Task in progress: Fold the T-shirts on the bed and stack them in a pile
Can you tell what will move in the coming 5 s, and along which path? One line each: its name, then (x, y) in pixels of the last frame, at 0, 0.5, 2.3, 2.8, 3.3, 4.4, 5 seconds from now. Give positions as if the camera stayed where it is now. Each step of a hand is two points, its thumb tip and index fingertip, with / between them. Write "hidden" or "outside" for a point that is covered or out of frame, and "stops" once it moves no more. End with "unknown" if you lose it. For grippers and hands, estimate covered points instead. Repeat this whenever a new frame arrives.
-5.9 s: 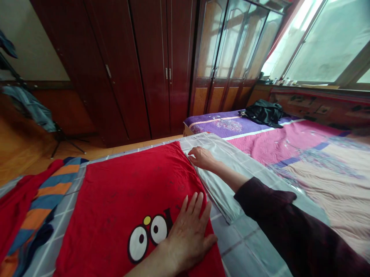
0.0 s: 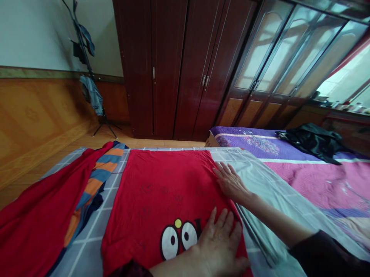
red T-shirt with cartoon eyes: (169, 202) (169, 202) (173, 212) (175, 223) (177, 236) (173, 212) (173, 211)
left hand: (253, 263)/(243, 223) (251, 245)/(242, 211) outside unknown
right hand: (219, 179)/(212, 170) outside outside unknown

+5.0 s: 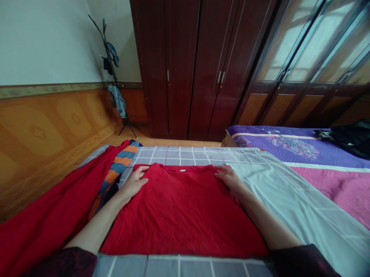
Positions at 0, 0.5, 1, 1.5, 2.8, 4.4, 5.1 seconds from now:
red T-shirt with cartoon eyes: (182, 209) (183, 206) (183, 210) (184, 211) (193, 212) (185, 214) (185, 214)
left hand: (151, 179)/(152, 169) (147, 180)/(151, 167) (155, 182)/(160, 173) (157, 183)/(160, 173) (187, 168)/(187, 169) (129, 235)/(135, 217) (157, 225)/(155, 196)
right hand: (215, 175)/(212, 169) (215, 173)/(212, 169) (215, 172)/(213, 168) (215, 171)/(213, 168) (218, 172)/(213, 168) (241, 243)/(223, 229) (226, 229)/(231, 197)

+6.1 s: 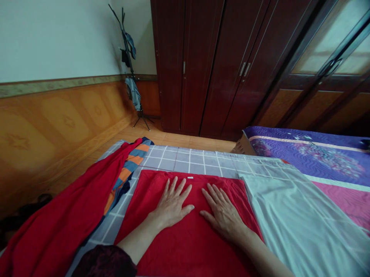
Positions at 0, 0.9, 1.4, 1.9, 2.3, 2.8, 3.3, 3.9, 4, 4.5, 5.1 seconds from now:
left hand: (193, 207)/(192, 186) (172, 185)/(172, 172) (186, 201)/(182, 181) (193, 205)/(189, 182) (187, 207)/(181, 187) outside/(213, 228) (206, 273)/(202, 226) (132, 254)/(136, 226) (128, 253)/(134, 226) (125, 257)/(128, 232) (148, 209)/(146, 191)
right hand: (204, 206)/(206, 186) (208, 203)/(210, 185) (208, 201)/(213, 184) (210, 202)/(211, 185) (209, 203)/(212, 186) (212, 201)/(212, 187) stops

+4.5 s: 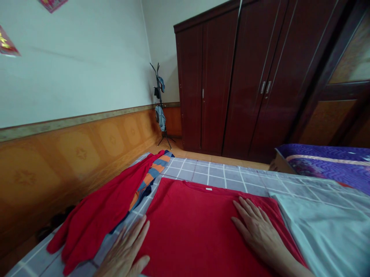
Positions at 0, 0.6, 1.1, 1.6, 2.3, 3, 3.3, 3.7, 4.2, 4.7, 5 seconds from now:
red T-shirt with cartoon eyes: (205, 232) (205, 232) (205, 232) (205, 232) (205, 232) (205, 232) (205, 232) (205, 232) (198, 240) (196, 239) (192, 239)
left hand: (142, 256)/(147, 226) (166, 212)/(165, 195) (186, 255)/(195, 223) (166, 240)/(175, 213) (188, 211)/(185, 192) (187, 210)/(185, 192) (186, 210)/(185, 193) (186, 209)/(184, 192) (168, 184)/(167, 177) (167, 186)/(167, 180) (168, 188)/(168, 181)
right hand: (235, 218)/(234, 202) (235, 217)/(235, 202) (194, 257)/(192, 229) (229, 266)/(225, 233) (219, 229)/(230, 208) (231, 221)/(244, 205) (178, 263)/(190, 224) outside/(309, 271) outside outside outside

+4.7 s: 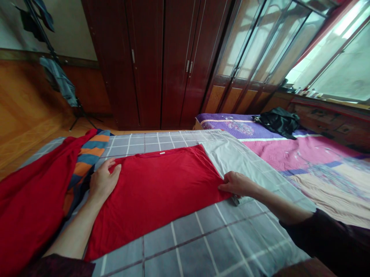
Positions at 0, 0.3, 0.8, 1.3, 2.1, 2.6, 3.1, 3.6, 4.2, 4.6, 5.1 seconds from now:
red T-shirt with cartoon eyes: (162, 189) (160, 192) (159, 192) (153, 188) (135, 190) (139, 188) (140, 188) (139, 189) stops
left hand: (118, 164)/(116, 159) (120, 165)/(117, 160) (119, 165)/(117, 160) (108, 159)/(107, 155) (126, 177)/(122, 156) (113, 165)/(112, 163) (109, 165)/(108, 161) (108, 165)/(111, 166) (100, 162)/(103, 164) (99, 163)/(102, 165) (112, 159)/(111, 150)
right hand: (221, 186)/(226, 189) (223, 190)/(229, 194) (218, 183)/(218, 186) (206, 171)/(207, 170) (112, 222)/(104, 215) (112, 230)/(108, 235) (109, 236)/(105, 240) (107, 239)/(106, 242) (107, 240)/(106, 242) (108, 238)/(106, 242) (109, 246)/(107, 251)

